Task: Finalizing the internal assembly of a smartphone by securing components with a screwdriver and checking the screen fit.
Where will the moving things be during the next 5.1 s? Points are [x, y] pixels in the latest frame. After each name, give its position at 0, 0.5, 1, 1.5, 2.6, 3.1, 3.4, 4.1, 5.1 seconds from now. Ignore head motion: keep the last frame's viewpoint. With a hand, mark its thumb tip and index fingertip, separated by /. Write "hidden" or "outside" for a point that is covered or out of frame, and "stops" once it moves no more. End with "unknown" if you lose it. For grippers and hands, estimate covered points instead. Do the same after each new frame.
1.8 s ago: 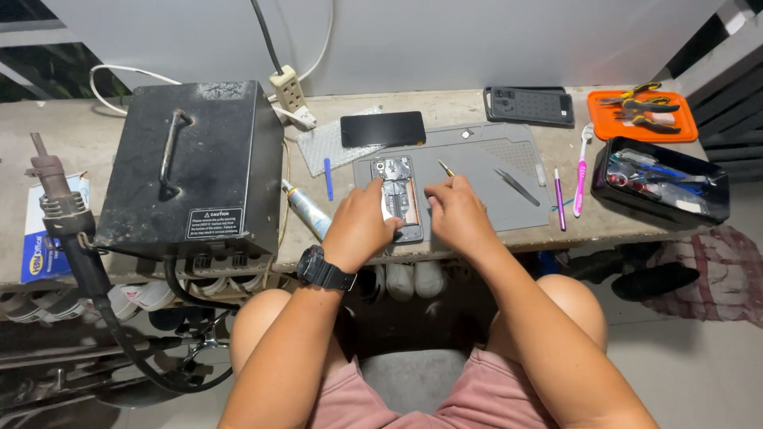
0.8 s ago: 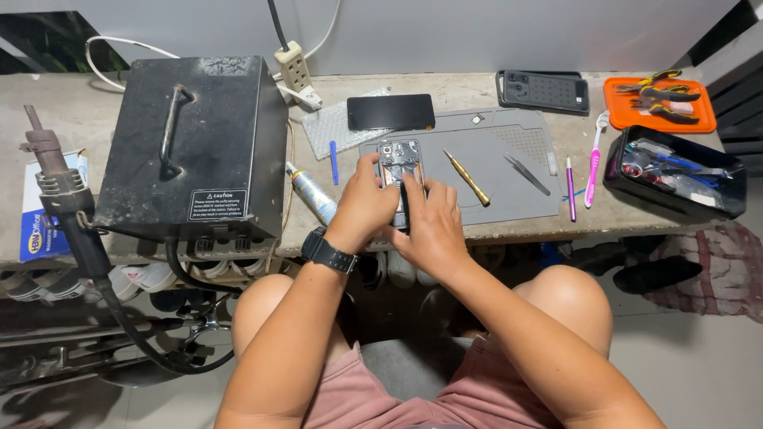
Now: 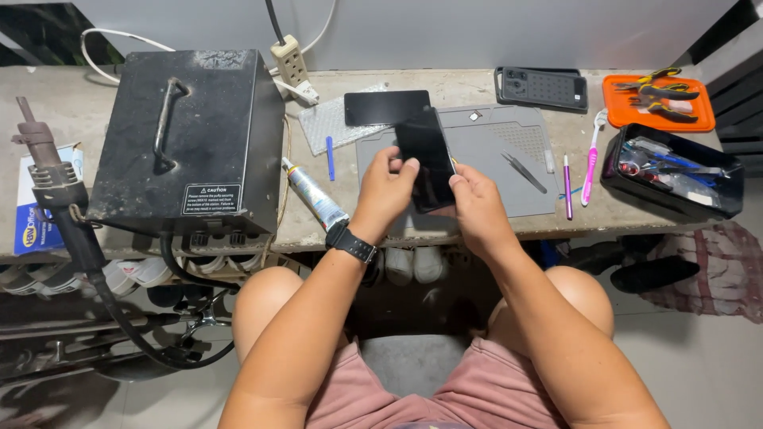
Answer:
black smartphone with open back: [426, 160] [398, 157] [387, 168] [406, 175] [412, 170] [390, 159] [414, 172] [398, 162] [407, 166]
left hand: [415, 159]/[398, 151] [379, 129]/[394, 127] [405, 151]/[396, 146] [421, 163]/[409, 154] [429, 155]/[414, 148] [405, 140]/[390, 136] [433, 156]/[418, 151] [407, 143]/[400, 141] [424, 151]/[412, 145]
right hand: [453, 178]/[436, 169] [432, 175]/[416, 167] [419, 181]/[413, 183] [438, 165]/[434, 191] [447, 169]/[440, 181] [418, 190]/[414, 168] [445, 163]/[440, 181] [415, 192]/[411, 168] [429, 184]/[428, 178]

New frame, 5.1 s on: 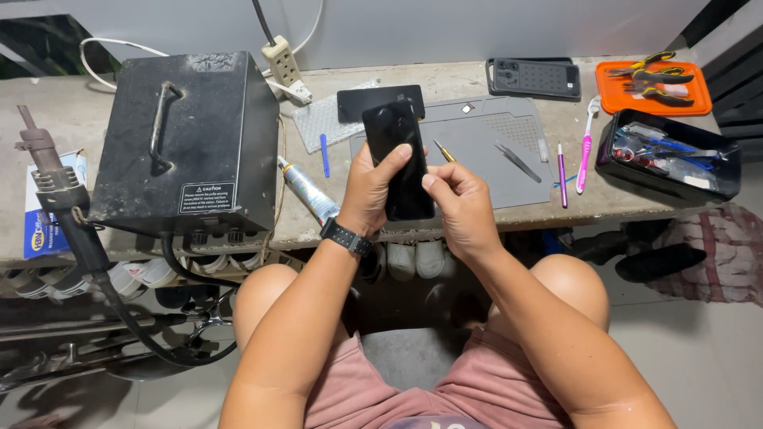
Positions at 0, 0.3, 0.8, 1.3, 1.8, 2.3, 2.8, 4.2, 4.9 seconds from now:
left hand: [415, 143]/[403, 138] [405, 140]/[397, 138] [410, 139]/[401, 137] [415, 149]/[405, 145] [406, 143]/[402, 141] [417, 153]/[409, 140] [419, 155]/[402, 143] [425, 158]/[406, 144] [418, 154]/[397, 137]
right hand: [421, 177]/[420, 171] [409, 183]/[408, 164] [417, 183]/[414, 167] [431, 163]/[430, 183] [437, 160]/[429, 180] [425, 179]/[422, 168] [423, 179]/[424, 174] [432, 167]/[429, 171] [423, 184]/[424, 168]

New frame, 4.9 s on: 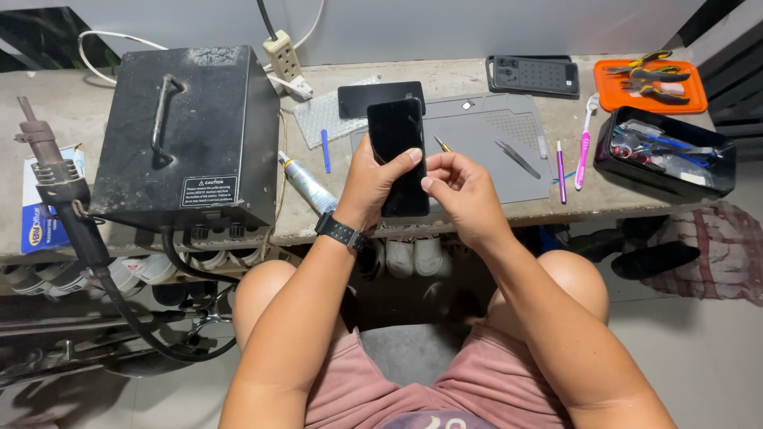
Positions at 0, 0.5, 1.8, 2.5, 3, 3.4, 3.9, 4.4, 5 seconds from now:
black smartphone with open back: [398, 157] [401, 162] [398, 152] [435, 149] [464, 149] [505, 173] [514, 195] [516, 233] [500, 210]
left hand: [420, 151]/[399, 134] [415, 149]/[405, 142] [431, 167]/[403, 133] [463, 158]/[437, 135] [494, 156]/[468, 131] [539, 189]/[515, 153] [554, 216]/[530, 177] [553, 254]/[536, 214] [532, 227]/[514, 189]
right hand: [424, 181]/[426, 165] [462, 149]/[441, 160] [429, 175]/[425, 169] [465, 166]/[460, 169] [490, 164]/[486, 167] [535, 161]/[525, 190] [545, 184]/[536, 208] [540, 240]/[532, 245] [526, 218]/[524, 223]

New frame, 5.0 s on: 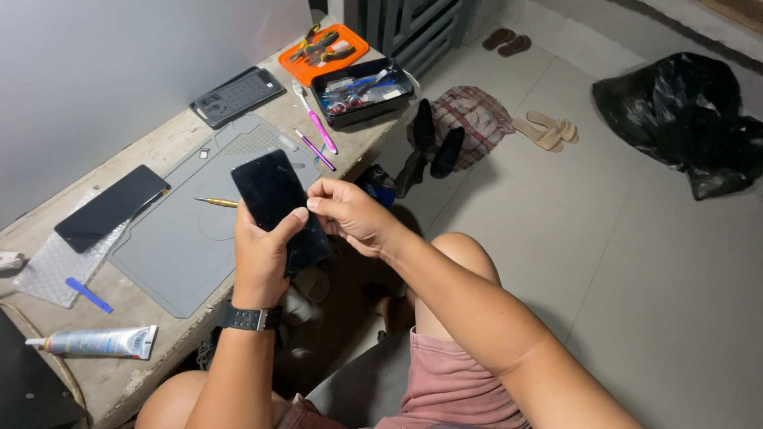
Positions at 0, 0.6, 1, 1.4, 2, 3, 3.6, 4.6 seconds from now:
black smartphone with open back: [281, 212] [224, 214] [227, 220] [198, 233] [186, 264] [205, 245] [202, 266] [181, 280]
left hand: [309, 205]/[276, 189] [250, 194]/[209, 190] [254, 207]/[208, 196] [221, 217]/[177, 207] [210, 249]/[168, 240] [228, 229]/[191, 224] [221, 250]/[181, 244] [179, 262]/[169, 256]
right hand: [308, 201]/[310, 205] [234, 183]/[236, 190] [240, 185]/[240, 192] [213, 206]/[206, 205] [190, 224]/[195, 237] [217, 219]/[207, 216] [201, 221]/[214, 236] [183, 239]/[188, 235]

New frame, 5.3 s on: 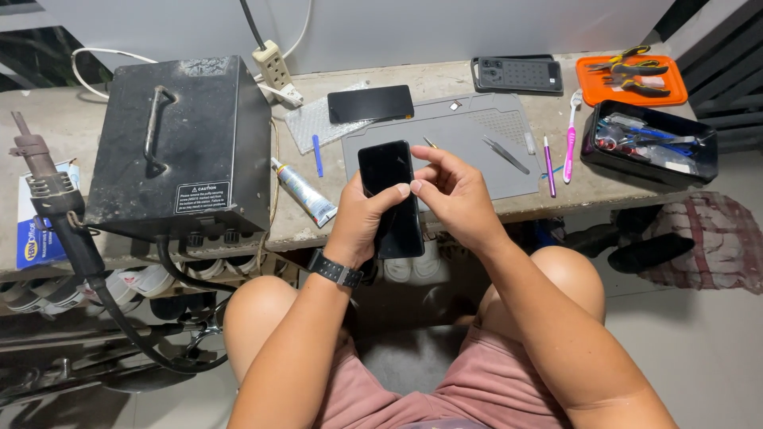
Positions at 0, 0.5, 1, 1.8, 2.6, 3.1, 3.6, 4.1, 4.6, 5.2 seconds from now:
black smartphone with open back: [391, 199] [392, 201] [396, 203] [392, 204] [373, 206] [379, 207] [386, 206] [401, 209] stops
left hand: [410, 183]/[395, 170] [415, 186]/[396, 169] [414, 185]/[395, 172] [413, 186]/[392, 172] [389, 187]/[369, 175] [396, 189]/[377, 176] [407, 190]/[387, 175] [425, 193]/[404, 176] [430, 197]/[408, 180] [429, 198]/[407, 178]
right hand: [414, 184]/[414, 149] [409, 182]/[403, 155] [414, 176]/[409, 162] [405, 174]/[400, 160] [379, 181]/[374, 164] [388, 175]/[383, 166] [405, 174]/[400, 170] [422, 161]/[419, 175] stops

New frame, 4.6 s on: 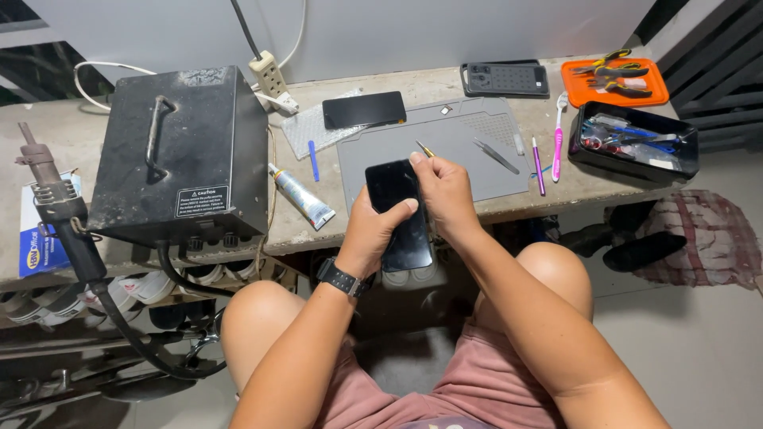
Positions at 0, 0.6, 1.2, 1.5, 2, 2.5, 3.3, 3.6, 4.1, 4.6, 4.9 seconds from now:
black smartphone with open back: [399, 216] [398, 215] [398, 216] [380, 205] [382, 205] [379, 207] [365, 206] [371, 204] [389, 216] [396, 220] [373, 195]
left hand: [423, 197]/[401, 182] [422, 199]/[400, 180] [422, 202]/[401, 181] [407, 190]/[384, 172] [404, 192]/[382, 170] [400, 195]/[378, 172] [385, 192]/[365, 176] [382, 190]/[372, 176] [414, 206]/[398, 181] [422, 212]/[406, 185] [384, 177]/[371, 168]
right hand: [417, 158]/[415, 179] [415, 161]/[414, 182] [417, 155]/[415, 179] [394, 189]/[392, 164] [393, 180]/[388, 164] [389, 174]/[386, 163] [410, 156]/[418, 137] [396, 170]/[391, 148] [413, 160]/[410, 171] [439, 141]/[428, 154] [421, 157]/[417, 158]

